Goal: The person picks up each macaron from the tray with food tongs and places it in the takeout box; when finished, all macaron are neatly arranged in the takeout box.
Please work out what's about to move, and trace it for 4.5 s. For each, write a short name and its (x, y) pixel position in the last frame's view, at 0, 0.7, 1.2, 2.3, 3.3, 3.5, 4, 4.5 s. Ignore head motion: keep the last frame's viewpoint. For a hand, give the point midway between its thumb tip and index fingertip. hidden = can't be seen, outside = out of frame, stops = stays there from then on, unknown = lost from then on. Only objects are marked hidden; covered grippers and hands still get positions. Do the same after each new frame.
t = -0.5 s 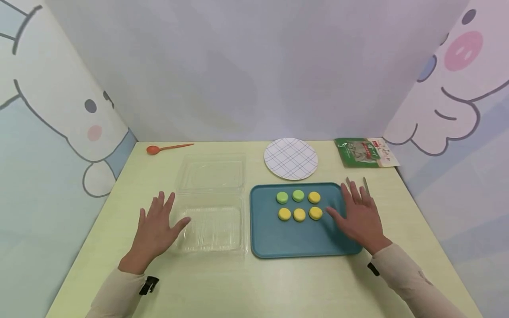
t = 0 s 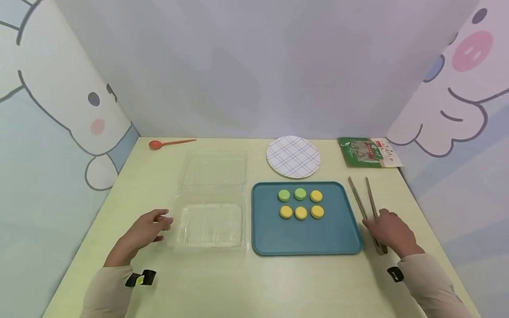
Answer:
metal food tongs: (369, 215) (369, 213) (374, 191) (361, 206) (345, 204) (345, 204) (345, 201) (327, 196)
yellow macaron: (317, 196) (317, 196) (317, 196) (317, 196) (317, 196) (316, 195) (315, 191) (297, 189)
right hand: (377, 222) (377, 225) (387, 210) (380, 219) (365, 217) (365, 217) (366, 213) (348, 208)

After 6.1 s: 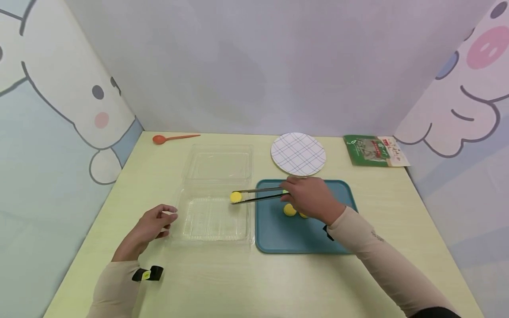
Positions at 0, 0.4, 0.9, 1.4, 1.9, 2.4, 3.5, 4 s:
metal food tongs: (265, 193) (257, 193) (257, 192) (258, 195) (258, 199) (275, 199) (312, 214) (323, 218)
right hand: (283, 198) (272, 197) (268, 195) (273, 200) (279, 206) (292, 215) (329, 228) (340, 233)

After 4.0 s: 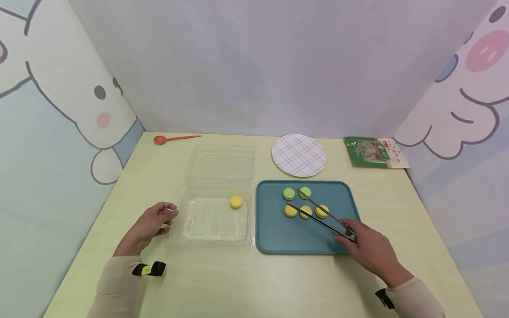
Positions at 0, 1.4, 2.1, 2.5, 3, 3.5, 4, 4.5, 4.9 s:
metal food tongs: (324, 219) (350, 235) (351, 234) (352, 233) (349, 223) (328, 214) (316, 209) (300, 209) (287, 211)
yellow macaron: (322, 211) (322, 211) (322, 211) (323, 209) (319, 199) (297, 194) (283, 192) (264, 198) (252, 205)
right hand: (341, 234) (367, 254) (368, 254) (369, 252) (366, 242) (347, 231) (335, 225) (319, 222) (307, 221)

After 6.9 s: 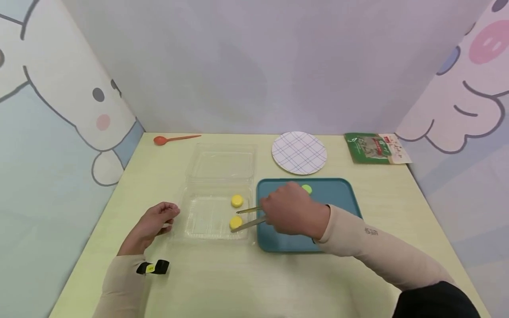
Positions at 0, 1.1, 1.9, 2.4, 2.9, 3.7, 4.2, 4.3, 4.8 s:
metal food tongs: (259, 215) (274, 205) (314, 205) (331, 207) (337, 208) (335, 206) (335, 204) (335, 204) (325, 197)
green macaron: (306, 189) (306, 189) (306, 189) (306, 189) (306, 189) (305, 190) (305, 188) (305, 187) (294, 181)
right hand: (273, 219) (292, 218) (331, 220) (348, 222) (356, 223) (354, 221) (355, 220) (354, 219) (343, 213)

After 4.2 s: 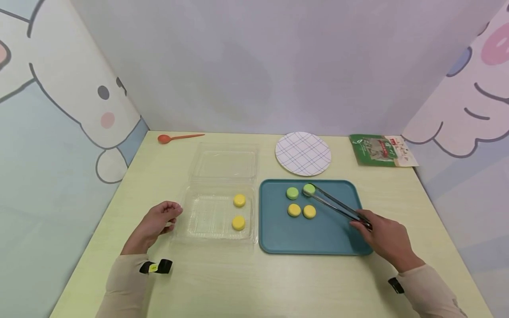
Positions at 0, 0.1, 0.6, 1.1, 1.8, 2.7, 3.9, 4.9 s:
metal food tongs: (339, 207) (339, 207) (328, 199) (314, 197) (291, 191) (265, 198) (250, 199) (254, 200)
green macaron: (309, 190) (308, 189) (297, 182) (283, 181) (258, 178) (232, 192) (220, 199) (221, 200)
right hand: (359, 223) (358, 222) (346, 216) (334, 212) (309, 204) (282, 208) (262, 207) (271, 211)

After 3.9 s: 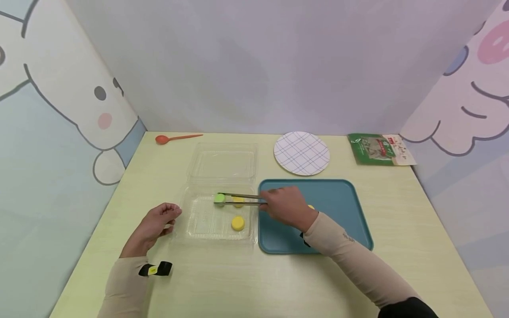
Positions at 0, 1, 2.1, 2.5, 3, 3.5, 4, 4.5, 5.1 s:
metal food tongs: (249, 200) (253, 201) (289, 202) (302, 202) (312, 206) (319, 206) stops
right hand: (261, 207) (270, 211) (307, 215) (317, 217) (329, 221) (337, 222) (339, 222) (340, 223) (336, 220)

